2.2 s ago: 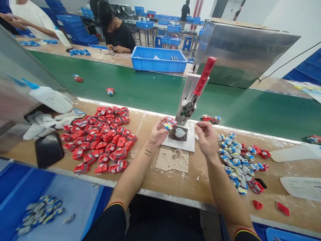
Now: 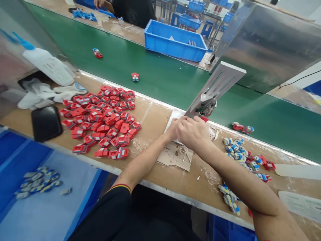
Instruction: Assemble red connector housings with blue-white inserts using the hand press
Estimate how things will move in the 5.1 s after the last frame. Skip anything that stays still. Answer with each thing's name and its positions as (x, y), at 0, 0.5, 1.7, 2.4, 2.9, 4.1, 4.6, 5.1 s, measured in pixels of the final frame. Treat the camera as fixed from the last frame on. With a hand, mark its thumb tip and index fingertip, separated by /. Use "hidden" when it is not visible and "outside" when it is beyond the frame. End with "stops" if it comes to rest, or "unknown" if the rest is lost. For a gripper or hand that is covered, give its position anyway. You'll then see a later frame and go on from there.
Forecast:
red hand press lever: (203, 119) (197, 123) stops
red connector housing: hidden hidden (171, 137) (179, 150) stops
right hand: (176, 126)/(176, 132) (191, 142)/(192, 148) (186, 150)/(185, 152) (190, 149)/(193, 151) (192, 149)/(193, 152) (195, 150)/(196, 153) (193, 149)/(194, 151) (190, 149)/(192, 152)

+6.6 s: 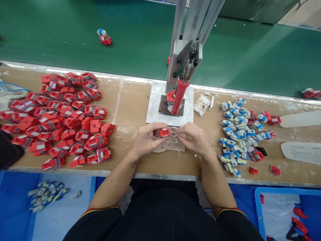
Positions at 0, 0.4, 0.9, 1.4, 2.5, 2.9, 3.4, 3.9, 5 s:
red connector housing: (161, 133) (160, 127) (161, 127) (167, 130) (165, 136) (163, 140) (166, 136) (163, 137) (157, 117)
blue-white insert: hidden hidden (227, 127) (193, 136) (169, 139) (172, 144) (173, 143) (168, 145) (160, 125)
left hand: (169, 137)/(168, 128) (165, 133)/(162, 120) (166, 133)/(164, 119) (168, 136)/(170, 120) (165, 138)/(171, 128) (166, 146)/(163, 128) (163, 146)/(163, 125) (171, 156)/(161, 130) (162, 129)/(161, 117)
right hand: (179, 135)/(178, 136) (235, 127)/(235, 124) (226, 124)/(223, 121) (193, 142)/(194, 132) (172, 141)/(163, 137) (174, 146)/(168, 143) (169, 146)/(176, 148) (172, 148)/(173, 148) (204, 117)/(187, 117)

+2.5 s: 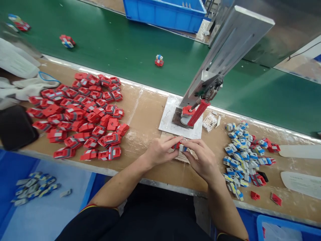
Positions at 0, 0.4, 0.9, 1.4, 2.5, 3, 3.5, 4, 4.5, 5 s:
red hand press lever: (199, 112) (199, 112) (199, 112) (199, 112) (199, 112) (282, 56) (291, 1) stops
assembled red and blue-white connector: (187, 112) (187, 112) (187, 112) (187, 112) (187, 112) (187, 112) (191, 113) (221, 127) (239, 135) (228, 100)
red connector housing: (177, 145) (179, 147) (183, 144) (180, 144) (174, 126) (175, 122) (176, 120) (172, 91) (174, 90) (176, 95)
blue-white insert: (184, 148) (187, 153) (189, 152) (185, 153) (178, 135) (179, 128) (178, 115) (177, 98) (177, 94) (181, 101)
left hand: (176, 147)/(184, 138) (180, 154)/(183, 137) (179, 153)/(185, 134) (185, 163)/(182, 138) (177, 138)/(178, 126) (176, 130)/(176, 125) (178, 129)/(177, 124) (173, 97)/(170, 90) (174, 90)/(170, 87) (179, 103)/(174, 93)
right hand: (185, 150)/(179, 145) (187, 155)/(185, 151) (184, 154)/(190, 157) (189, 156)/(187, 157) (222, 133)/(203, 131) unknown

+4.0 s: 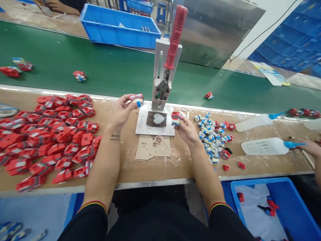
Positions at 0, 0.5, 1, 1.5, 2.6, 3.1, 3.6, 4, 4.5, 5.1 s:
red hand press lever: (176, 37) (176, 37) (176, 37) (176, 37) (164, 114) (161, 111) (159, 108) (161, 110) stops
assembled red and blue-white connector: (177, 118) (190, 122) (187, 98) (215, 106) stops
red connector housing: (136, 98) (138, 97) (141, 100) (153, 109) (158, 111) (158, 112) stops
blue-white insert: (138, 102) (139, 99) (144, 104) (154, 114) (157, 118) stops
left hand: (136, 102)/(135, 97) (137, 96)/(135, 95) (145, 106)/(140, 99) (154, 115)/(153, 104) (158, 117)/(159, 107) unknown
right hand: (177, 122)/(176, 118) (185, 123)/(184, 118) (186, 99)/(185, 94) (197, 75)/(195, 65) (168, 122)/(154, 120) (129, 115)/(144, 122) (141, 123)/(151, 131) (180, 127)/(181, 136) (169, 150)/(172, 147) (162, 141)/(161, 144)

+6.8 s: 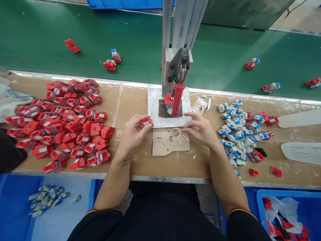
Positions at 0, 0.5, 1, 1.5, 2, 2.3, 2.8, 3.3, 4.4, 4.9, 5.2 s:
red connector housing: (146, 123) (158, 126) (162, 129) (167, 135) (165, 135) (165, 134) (165, 134) (165, 134) (164, 129) (159, 132) (158, 131)
wooden cotton swab: (180, 131) (177, 134) (176, 132) (174, 133) (175, 131) (178, 130) (173, 135) (176, 134) hidden hidden hidden
left hand: (152, 124)/(151, 118) (164, 134)/(160, 122) (167, 135)/(164, 125) (174, 141)/(171, 132) (172, 139)/(170, 131) (170, 137)/(169, 131) (170, 137)/(170, 131) (170, 136)/(169, 131) (167, 132)/(164, 126) (166, 138)/(158, 128) (164, 140)/(158, 132)
right hand: (181, 128)/(182, 130) (175, 132)/(174, 136) (177, 132)/(179, 136) (178, 132)/(185, 136) (182, 132)/(188, 136) (180, 131)/(183, 135) (177, 134)/(183, 138) (182, 132)/(187, 137) (224, 121)/(228, 121) unknown

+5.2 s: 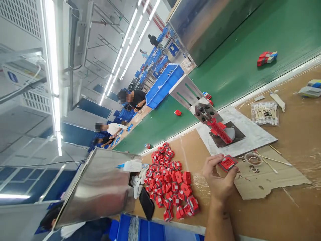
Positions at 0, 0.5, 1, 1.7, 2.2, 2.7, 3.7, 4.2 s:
red connector housing: (228, 163) (228, 160) (228, 160) (233, 164) (232, 161) (231, 163) (260, 178) (223, 152)
blue-white insert: hidden outside (252, 160) (243, 163) (245, 164) (244, 169) (271, 193) (233, 162)
left hand: (242, 171)/(228, 163) (237, 165)/(226, 155) (237, 166)/(226, 155) (247, 173)/(228, 151) (240, 169)/(235, 162) (237, 171)/(236, 161) (293, 214)/(253, 170) (239, 169)/(222, 146)
right hand: (227, 155)/(216, 154) outside/(318, 97) (260, 168)/(253, 156) (252, 169)/(233, 160) (250, 171)/(233, 160) (245, 178)/(235, 165) (264, 165)/(259, 177) (249, 146)/(239, 146)

